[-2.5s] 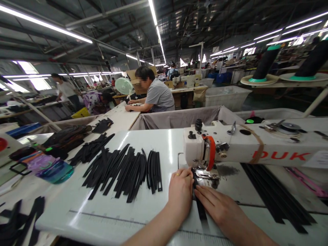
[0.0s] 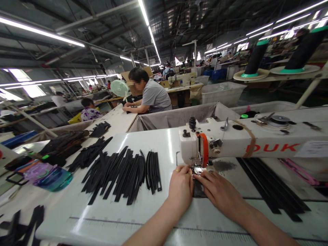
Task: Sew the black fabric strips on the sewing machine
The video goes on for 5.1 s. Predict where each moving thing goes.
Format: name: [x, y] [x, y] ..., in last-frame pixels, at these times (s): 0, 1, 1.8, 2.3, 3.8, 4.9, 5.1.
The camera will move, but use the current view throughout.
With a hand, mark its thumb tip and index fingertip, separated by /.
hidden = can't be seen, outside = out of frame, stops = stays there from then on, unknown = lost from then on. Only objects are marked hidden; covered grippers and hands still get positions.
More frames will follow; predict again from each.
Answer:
black fabric strip: [192, 171] hidden [199, 209] [199, 206] [192, 172] [193, 173] [191, 170]
right hand: [206, 184]/[195, 177] [206, 184]/[196, 177] [201, 192]/[195, 184] [202, 192]/[195, 185] [202, 183]/[195, 179] [203, 184]/[194, 180] [213, 178]/[206, 176]

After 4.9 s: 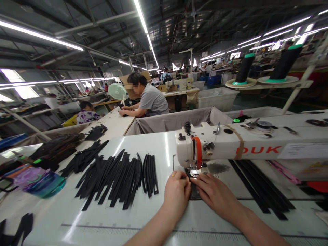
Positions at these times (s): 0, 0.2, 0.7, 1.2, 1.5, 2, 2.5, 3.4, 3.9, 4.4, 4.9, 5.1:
black fabric strip: [189, 175] [187, 172] [155, 162] [156, 171] stops
black fabric strip: hidden hidden [232, 177] [202, 202] [196, 200] [192, 201] [194, 203] [192, 186] [189, 174] stops
left hand: [188, 181]/[192, 186] [190, 177]/[188, 176] [162, 169]/[164, 169] [190, 179]/[187, 181] [181, 179]/[183, 168] [187, 182]/[191, 185] [187, 182]/[192, 187] [186, 180]/[192, 184] [187, 180]/[193, 182] [189, 179]/[193, 182] stops
right hand: [199, 186]/[190, 182] [208, 180]/[201, 177] [226, 173]/[227, 169] [202, 200]/[189, 199] [201, 199]/[185, 192] [201, 204]/[186, 198] [205, 203]/[187, 195] [203, 198]/[195, 201] [201, 190]/[190, 187] stops

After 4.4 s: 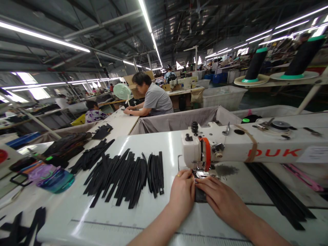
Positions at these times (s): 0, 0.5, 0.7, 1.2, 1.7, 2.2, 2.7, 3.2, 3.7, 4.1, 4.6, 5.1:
black fabric strip: [194, 174] [195, 174] [195, 174] [181, 164] [200, 214] [203, 214] [203, 211] [201, 201] [197, 183] [194, 175] stops
left hand: [195, 181]/[199, 185] [195, 179]/[199, 185] [193, 179]/[198, 183] [179, 164]/[181, 162] [192, 187]/[196, 185] [193, 188]/[200, 187] [193, 186]/[200, 186] [193, 183]/[199, 183] [194, 186]/[199, 183] [193, 187]/[199, 190] [194, 185]/[198, 186] [193, 183]/[198, 186]
right hand: [208, 192]/[195, 185] [209, 193]/[195, 186] [209, 193]/[195, 187] [209, 191]/[196, 187] [203, 202]/[197, 191] [204, 199]/[197, 190] [204, 198]/[197, 190] [206, 199]/[199, 197] [206, 196]/[198, 195] [204, 190]/[196, 185] stops

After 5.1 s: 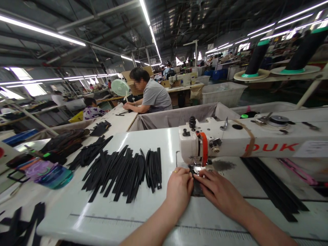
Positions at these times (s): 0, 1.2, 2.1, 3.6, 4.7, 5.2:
black fabric strip: [192, 169] [154, 161] [153, 166] stops
black fabric strip: hidden [257, 170] [182, 202] [198, 200] [196, 184] [192, 172]
black fabric strip: hidden [264, 169] [247, 187] stops
left hand: [191, 178]/[195, 181] [164, 166]/[165, 166] [191, 175]/[188, 176] [191, 175]/[194, 176] stops
right hand: [202, 183]/[194, 178] [251, 175]/[248, 178] [204, 211]/[196, 192] [205, 189]/[192, 183] [206, 189]/[197, 193] [205, 183]/[194, 181]

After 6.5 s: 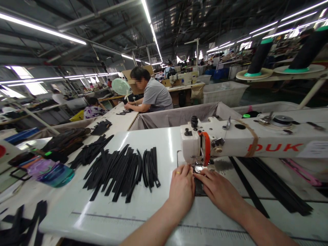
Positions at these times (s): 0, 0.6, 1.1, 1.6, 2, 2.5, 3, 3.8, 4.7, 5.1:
black fabric strip: [193, 169] [190, 168] [168, 173] [200, 208] [201, 207] [201, 205] [199, 197] [194, 176] [193, 170] [193, 171]
left hand: [191, 177]/[195, 168] [187, 169]/[193, 167] [179, 163]/[182, 161] [193, 184]/[198, 180] [194, 182]/[198, 181] [194, 181]/[198, 183] [192, 178]/[198, 178] [192, 179]/[198, 180] [191, 178]/[195, 182] [192, 179]/[195, 184]
right hand: [205, 182]/[194, 175] [206, 182]/[195, 176] [205, 183]/[195, 178] [201, 188]/[195, 180] [200, 188]/[194, 179] [200, 186]/[195, 181] [201, 187]/[196, 187] [202, 185]/[195, 183] [201, 182]/[195, 179] [200, 184]/[195, 182]

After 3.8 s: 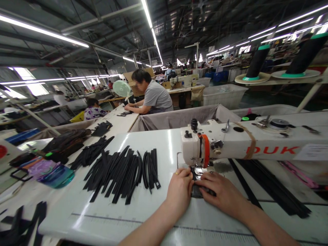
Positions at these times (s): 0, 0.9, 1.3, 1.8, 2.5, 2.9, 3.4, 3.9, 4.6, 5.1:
black fabric strip: [194, 178] [193, 172] [193, 173] [182, 166] [160, 173] stops
black fabric strip: [247, 189] [247, 189] [247, 189] [231, 198] [205, 213] [201, 211] [201, 212] [201, 206] [195, 183] [193, 173]
left hand: [192, 181]/[198, 182] [191, 180]/[194, 184] [192, 181]/[195, 186] [189, 179]/[185, 165] [191, 178]/[190, 172] [193, 179]/[196, 184] [193, 180]/[198, 186] [192, 178]/[196, 184] [191, 180]/[196, 180] [191, 181]/[196, 178]

